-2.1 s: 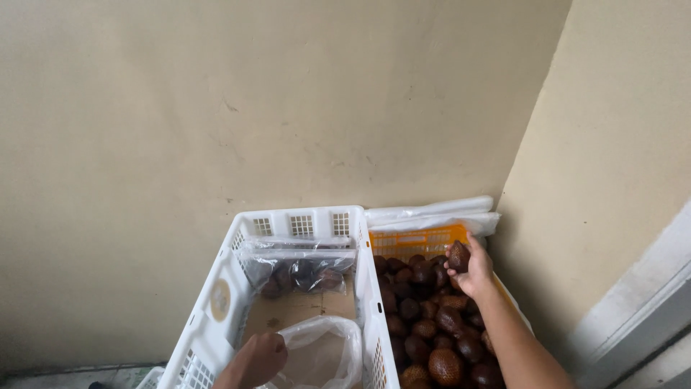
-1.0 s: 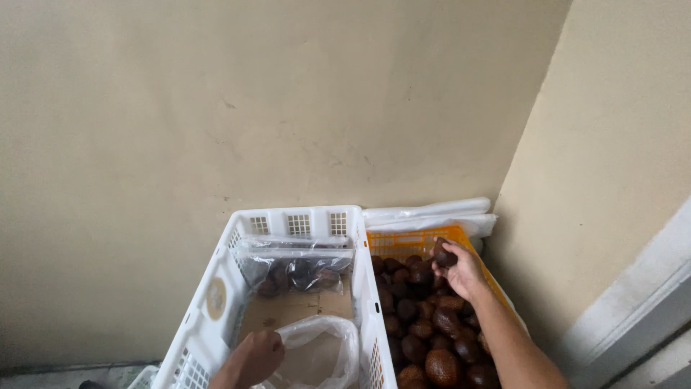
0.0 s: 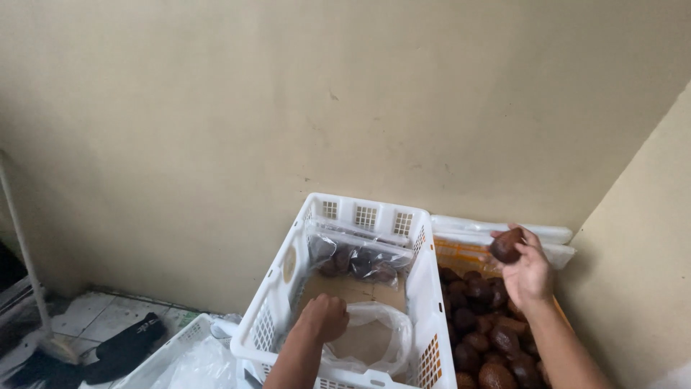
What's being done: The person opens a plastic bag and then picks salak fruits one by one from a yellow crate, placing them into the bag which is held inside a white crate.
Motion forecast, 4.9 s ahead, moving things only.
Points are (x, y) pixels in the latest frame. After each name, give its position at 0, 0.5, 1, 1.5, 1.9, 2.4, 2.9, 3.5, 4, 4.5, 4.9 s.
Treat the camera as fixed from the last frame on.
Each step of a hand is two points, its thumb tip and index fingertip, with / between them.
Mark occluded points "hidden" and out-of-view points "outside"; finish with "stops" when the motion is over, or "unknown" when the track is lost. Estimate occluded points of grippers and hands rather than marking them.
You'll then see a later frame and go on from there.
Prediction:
clear plastic bag with rolled rim: (366, 339) (366, 348) (353, 332) (358, 333) (366, 327) (364, 328) (365, 332) (365, 333) (364, 339) (357, 334) (359, 332)
pointed brown salak fruit: (506, 246) hidden hidden hidden (389, 319) stops
reddish-brown salak fruit: hidden (555, 373) (555, 373) (555, 373) (555, 372) (556, 370) (557, 325) (391, 275) (358, 327) hidden hidden
left hand: (341, 312)/(337, 318) (336, 338)/(337, 338) (334, 351)/(333, 344) (332, 296)/(337, 296) (339, 300)/(337, 307) (339, 301)/(335, 310) (348, 298)/(335, 304) (338, 302)/(337, 308) (338, 338)/(339, 337) (336, 347)/(334, 339) (339, 315)/(336, 320)
right hand: (517, 247)/(514, 229) (367, 347)/(349, 330) (363, 321)/(366, 323) (360, 288)/(354, 291) (469, 284)/(468, 282) (567, 388)/(561, 359) (555, 343)/(553, 317) (380, 286)/(380, 282) (369, 340)/(354, 332) (361, 351)/(376, 336) (360, 341)/(372, 335)

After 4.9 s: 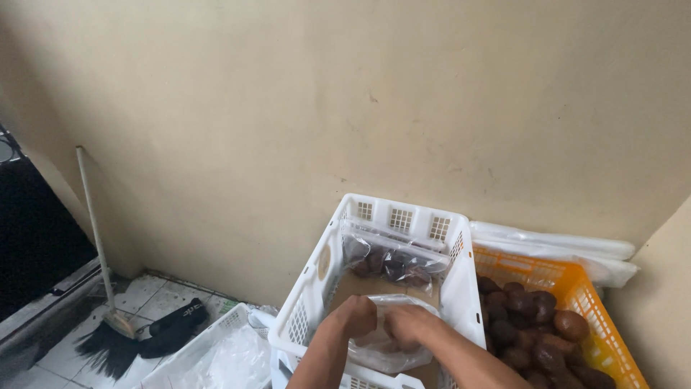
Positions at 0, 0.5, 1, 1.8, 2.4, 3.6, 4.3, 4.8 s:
dark brown salak fruit: hidden hidden hidden hidden hidden hidden (548, 286) (519, 267)
left hand: (367, 320)/(364, 325) (366, 362)/(362, 347) (368, 371)/(363, 363) (364, 319)/(367, 323) (368, 306)/(365, 314) (368, 310)/(368, 319) stops
right hand: (388, 349)/(400, 344) (401, 363)/(406, 348) (415, 375)/(413, 358) (391, 315)/(387, 317) (392, 287)/(406, 303) (497, 314)/(490, 300) (548, 278)/(542, 264) (516, 274)/(515, 251)

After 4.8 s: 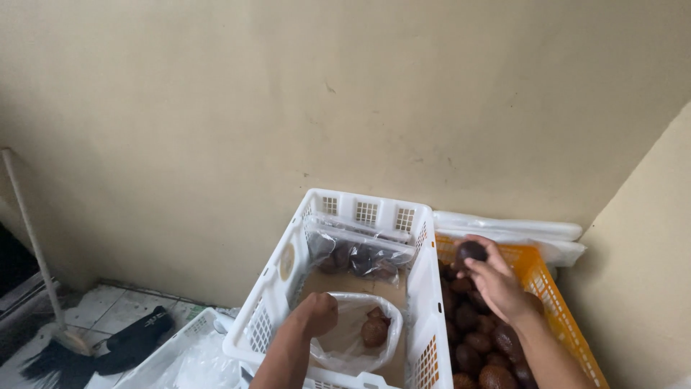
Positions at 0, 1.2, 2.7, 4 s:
dark brown salak fruit: (471, 255) (343, 292) hidden (367, 314)
left hand: (326, 309)/(329, 320) (340, 310)/(334, 294) (330, 327)/(327, 324) (325, 316)/(331, 323)
right hand: (468, 262)/(467, 240) (348, 288)/(348, 287) (353, 317)/(352, 321) (479, 255)/(493, 277)

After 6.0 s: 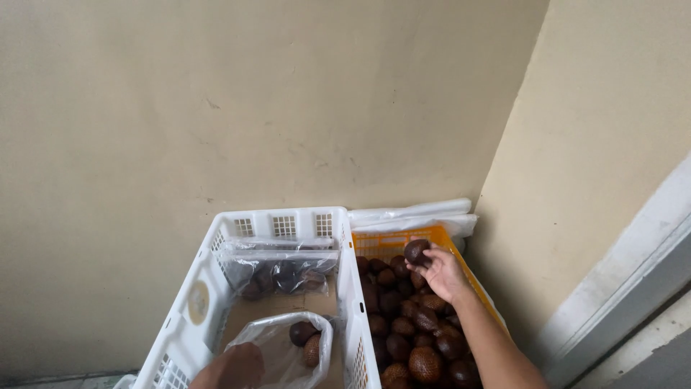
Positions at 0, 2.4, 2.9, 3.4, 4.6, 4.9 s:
dark brown salak fruit: (418, 253) (438, 254) (433, 257) (427, 255) (273, 352) (273, 352)
right hand: (423, 249)/(414, 238) (448, 240)/(435, 243) (435, 239)/(430, 241) (427, 240)/(425, 240) (296, 340)/(287, 342) (253, 360)/(250, 353)

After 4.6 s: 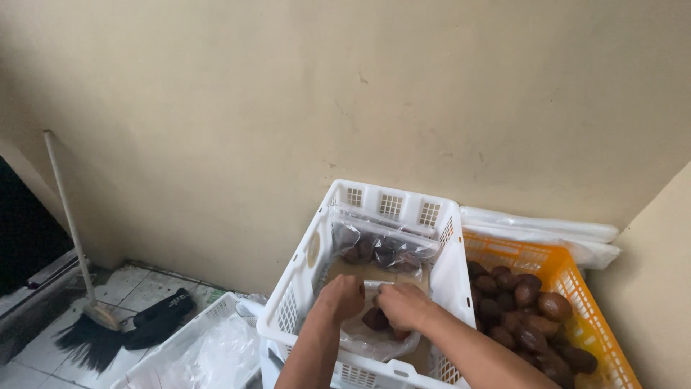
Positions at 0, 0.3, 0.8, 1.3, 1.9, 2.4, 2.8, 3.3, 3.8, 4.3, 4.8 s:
clear plastic bag with rolled rim: (378, 328) (378, 328) (377, 326) (376, 328) (372, 325) (374, 315) (373, 314) (371, 310) stops
left hand: (356, 292)/(357, 300) (371, 297)/(348, 298) (371, 314)/(352, 306) (352, 307)/(348, 313) (359, 333)/(353, 321) (335, 286)/(330, 278) (329, 297)/(322, 272) (330, 288)/(327, 269) (350, 288)/(351, 297) (350, 290)/(352, 298) (350, 294)/(355, 302)
right hand: (396, 314)/(387, 313) (359, 318)/(354, 311) (382, 315)/(381, 317) (386, 318)/(387, 323) (381, 321)/(385, 325) (394, 276)/(392, 269) (414, 289)/(403, 288) (376, 299)/(369, 299) (386, 271)/(379, 276) (442, 236)/(442, 258) (521, 288)/(522, 277)

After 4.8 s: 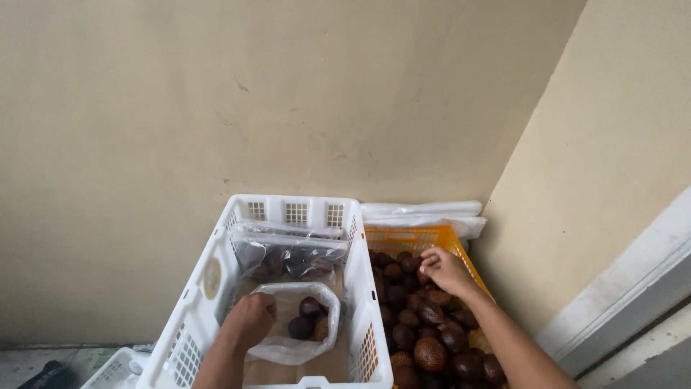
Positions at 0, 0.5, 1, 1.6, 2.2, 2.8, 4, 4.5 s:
golden-brown salak fruit: hidden hidden (417, 297) (419, 261) (425, 253) (443, 257) (436, 264) (438, 263)
right hand: (422, 269)/(422, 258) (409, 300)/(409, 292) (412, 307)/(408, 293) (428, 260)/(417, 244) (435, 247)/(420, 248) (462, 242)/(431, 251) (447, 242)/(428, 261) (448, 243)/(429, 252)

